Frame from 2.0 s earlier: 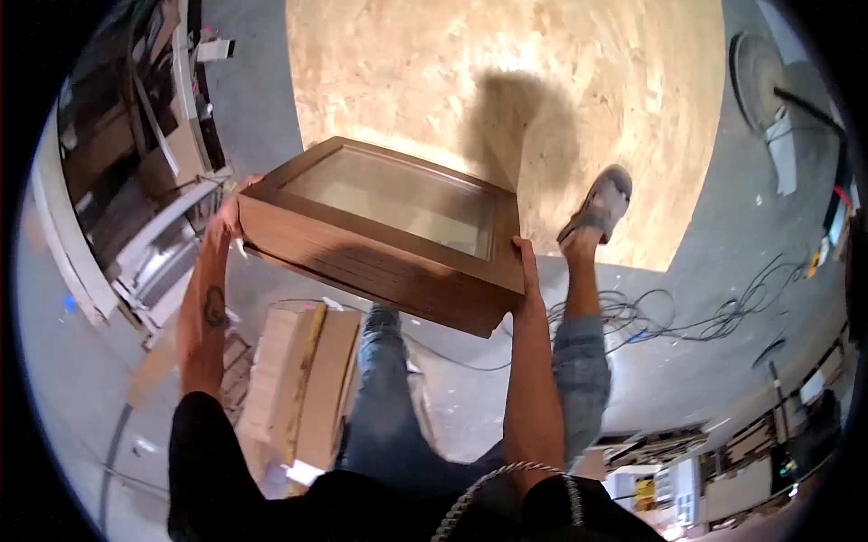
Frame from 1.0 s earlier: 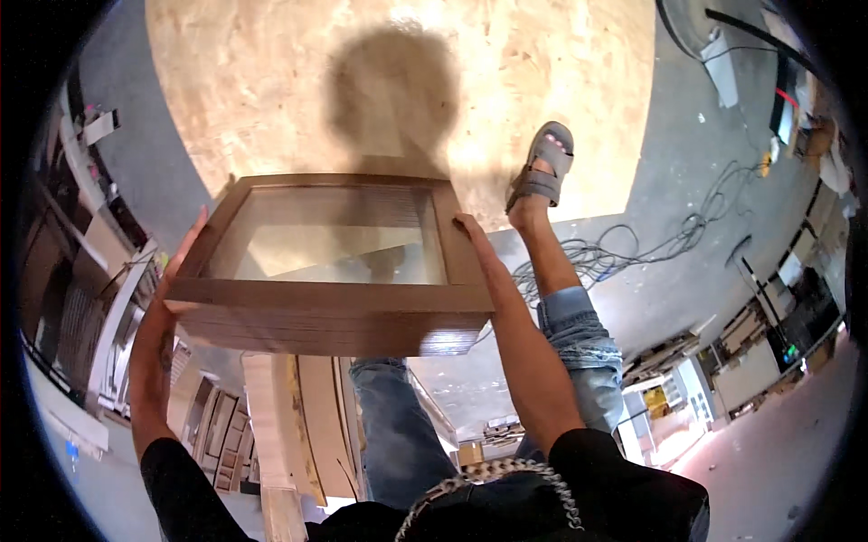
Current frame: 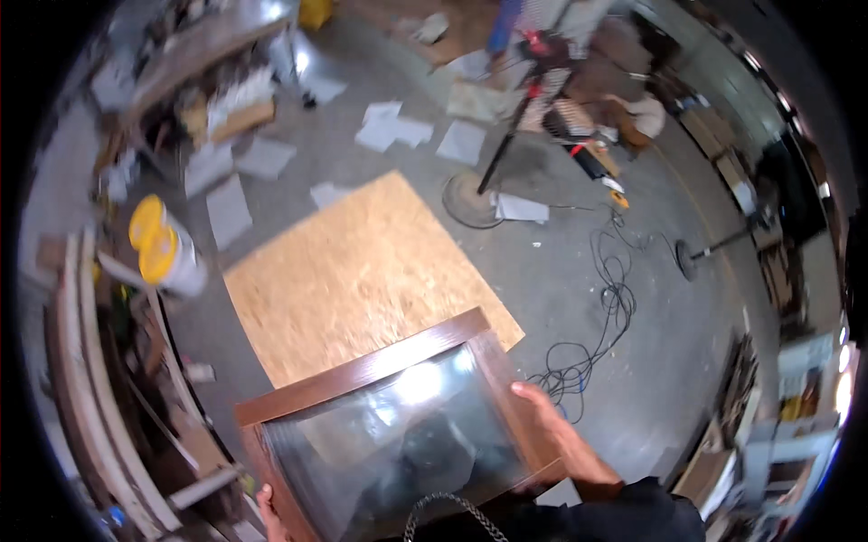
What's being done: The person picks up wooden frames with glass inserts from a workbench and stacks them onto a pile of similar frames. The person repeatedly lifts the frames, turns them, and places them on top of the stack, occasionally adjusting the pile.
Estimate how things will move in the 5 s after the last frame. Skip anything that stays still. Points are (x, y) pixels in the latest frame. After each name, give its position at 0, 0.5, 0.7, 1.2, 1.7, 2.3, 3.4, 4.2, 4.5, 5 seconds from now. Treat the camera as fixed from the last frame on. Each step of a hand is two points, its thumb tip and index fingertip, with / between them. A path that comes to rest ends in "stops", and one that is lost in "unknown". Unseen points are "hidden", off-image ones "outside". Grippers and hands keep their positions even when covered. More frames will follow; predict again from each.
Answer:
brown wooden frame with glass insert: (400, 440) (539, 507) (598, 504) (682, 485) (717, 459) (731, 482) outside outside outside outside
left hand: (262, 480)/(281, 468) (367, 459)/(377, 427) (556, 435)/(530, 412) (708, 435)/(684, 422) (754, 422)/(741, 417) (757, 448)/(748, 446) outside outside outside outside
right hand: (518, 389)/(504, 384) (650, 502)/(620, 488) (655, 524)/(636, 509) outside (700, 527)/(692, 528) outside/(694, 541) outside outside outside outside

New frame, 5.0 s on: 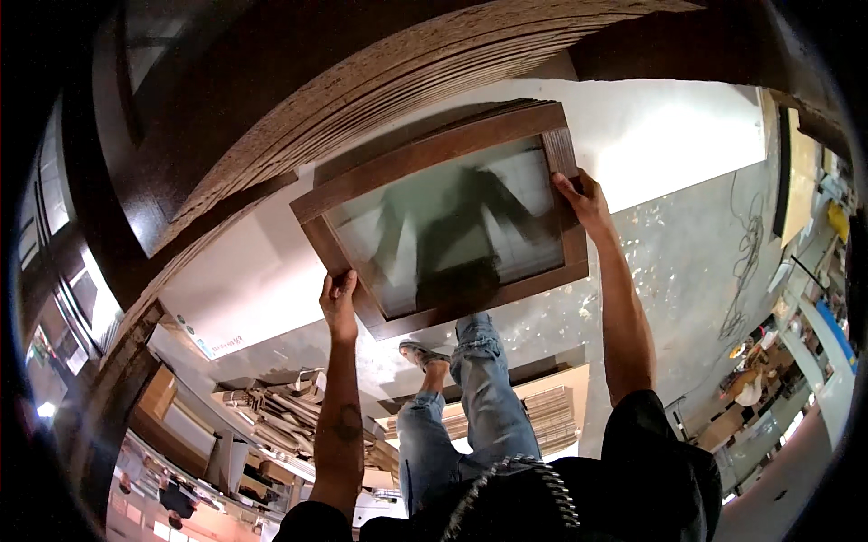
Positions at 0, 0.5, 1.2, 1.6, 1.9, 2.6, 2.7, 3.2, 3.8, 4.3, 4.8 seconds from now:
brown wooden frame with glass insert: (448, 224) (440, 253) (216, 482) (126, 424) (101, 340) (76, 264) (81, 267) (87, 255) (76, 271) (64, 288) (87, 256)
left hand: (349, 274)/(348, 268) (359, 297)/(352, 287) (202, 463)/(190, 436) (76, 370)/(79, 353) (43, 275)/(49, 264) unknown
right hand: (555, 177)/(562, 178) (575, 204)/(578, 201) (382, 514)/(395, 504) (223, 467)/(230, 454) (150, 428)/(157, 411) (99, 370)/(109, 355) (104, 365)/(116, 350) (93, 345)/(107, 329) (92, 330)/(91, 308) (98, 324)/(108, 315) (41, 224)/(57, 186)

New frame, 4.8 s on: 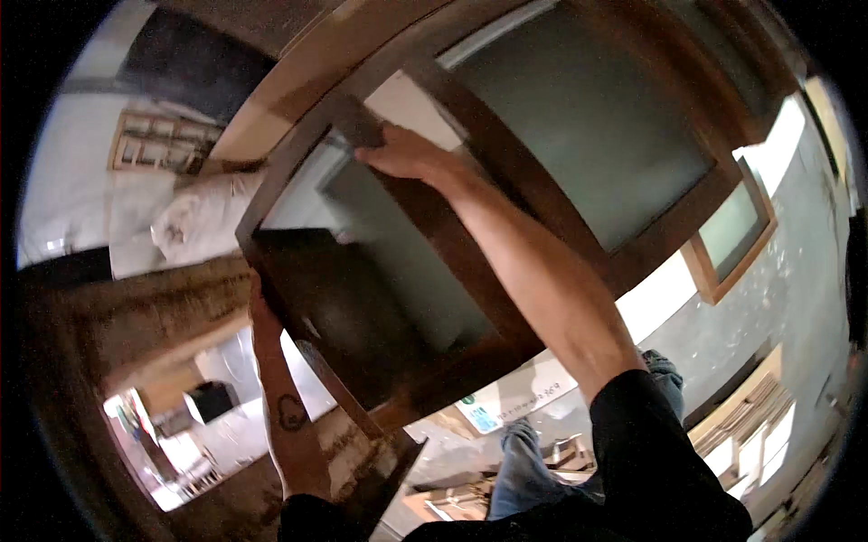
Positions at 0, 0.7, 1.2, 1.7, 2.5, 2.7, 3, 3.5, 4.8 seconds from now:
brown wooden frame with glass insert: (380, 271) (387, 270) (398, 284) (403, 305) (398, 315) (394, 309) (390, 300) (387, 288) (387, 288)
left hand: (266, 267)/(286, 254) (274, 279)/(292, 271) (324, 387)/(337, 391) (357, 412)/(345, 391) (382, 404)/(373, 396) (383, 405)/(378, 395) (366, 398)/(369, 387) (538, 412)/(537, 401) (655, 247)/(623, 238)
right hand: (367, 155)/(394, 134) (379, 148)/(406, 153) (527, 273)/(506, 248) (542, 294)/(545, 285) (548, 321)/(548, 300) (543, 319)/(549, 291) (530, 327)/(539, 310) (680, 358)/(682, 351) (699, 313)/(702, 318)

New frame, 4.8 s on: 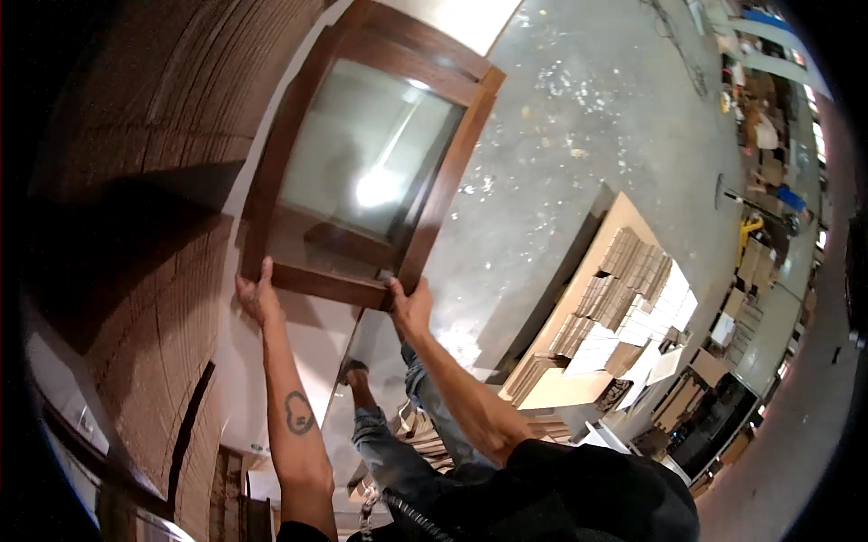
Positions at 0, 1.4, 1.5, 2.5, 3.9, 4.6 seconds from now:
brown wooden frame with glass insert: (364, 169) (87, 404) (56, 359) (57, 354) (76, 353) (84, 380)
left hand: (268, 259)/(238, 270) outside/(231, 537) (163, 536)/(171, 513) (139, 495)/(136, 475) (179, 461)/(153, 483) (174, 480)/(153, 484)
right hand: (394, 281)/(412, 274) (150, 508)/(232, 492) unknown

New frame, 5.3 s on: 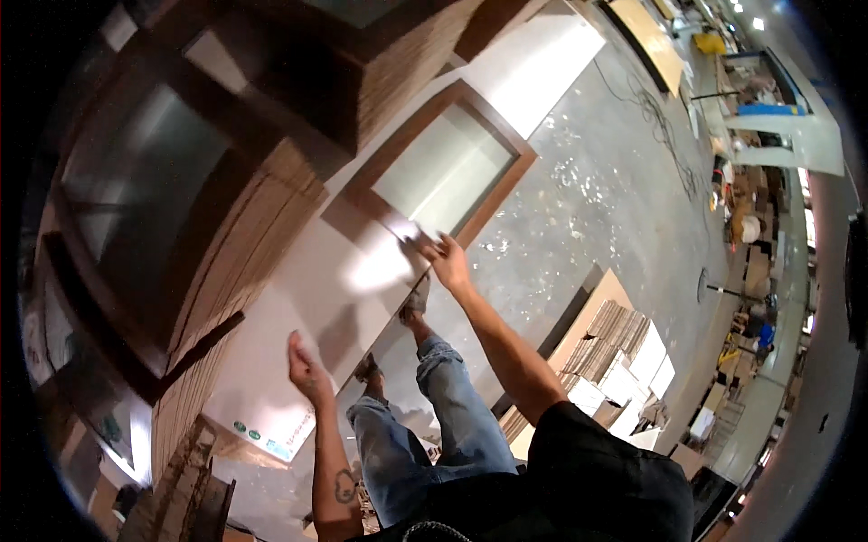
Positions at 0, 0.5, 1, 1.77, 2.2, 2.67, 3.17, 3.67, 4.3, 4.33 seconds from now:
brown wooden frame with glass insert: (442, 173) (456, 169) (472, 180) outside outside outside outside outside outside outside
left hand: (297, 343)/(292, 331) (359, 193)/(338, 186) (389, 214)/(369, 209) (504, 124)/(459, 141) outside/(339, 27) outside/(335, 31) (365, 13)/(316, 57) (393, 82)/(332, 60) (395, 172)/(370, 166) (395, 177)/(371, 169)
right hand: (426, 249)/(439, 234) (446, 249)/(445, 253) (492, 252)/(495, 271) (624, 62)/(631, 91) outside outside outside outside (514, 112)/(529, 97) (507, 140)/(522, 132)

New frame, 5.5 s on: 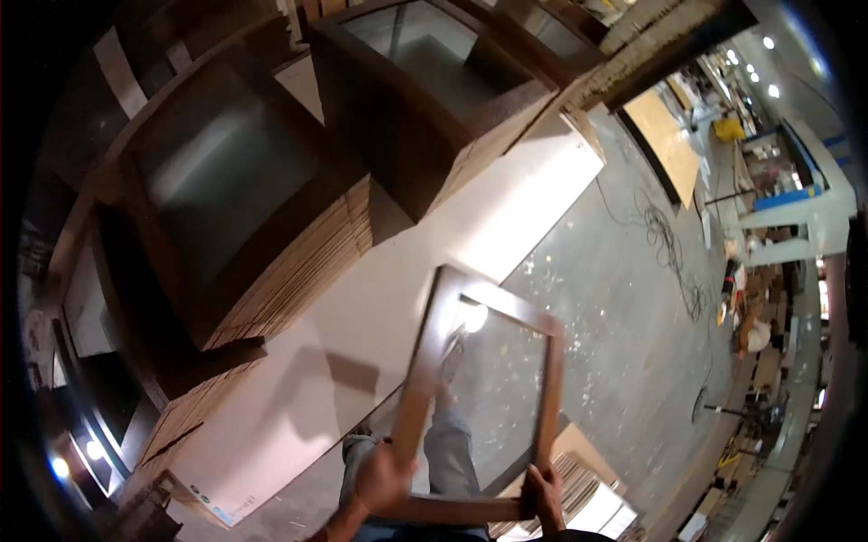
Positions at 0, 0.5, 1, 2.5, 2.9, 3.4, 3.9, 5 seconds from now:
brown wooden frame with glass insert: (481, 400) (510, 120) (430, 58) (439, 59) (429, 84) (402, 96) (407, 91) (429, 83)
left hand: (415, 461)/(389, 442) (520, 164)/(481, 175) (426, 76)/(411, 102) (461, 153)/(420, 132) (439, 163)/(404, 145) (395, 196)/(387, 202) (374, 189)/(353, 195) (408, 167)/(365, 156)
right hand: (531, 463)/(532, 466) (619, 138)/(623, 143) (511, 33)/(514, 36) (558, 89)/(547, 80) (547, 91)/(540, 78) (530, 100)/(526, 85) (525, 102)/(526, 86) (534, 94)/(531, 82)

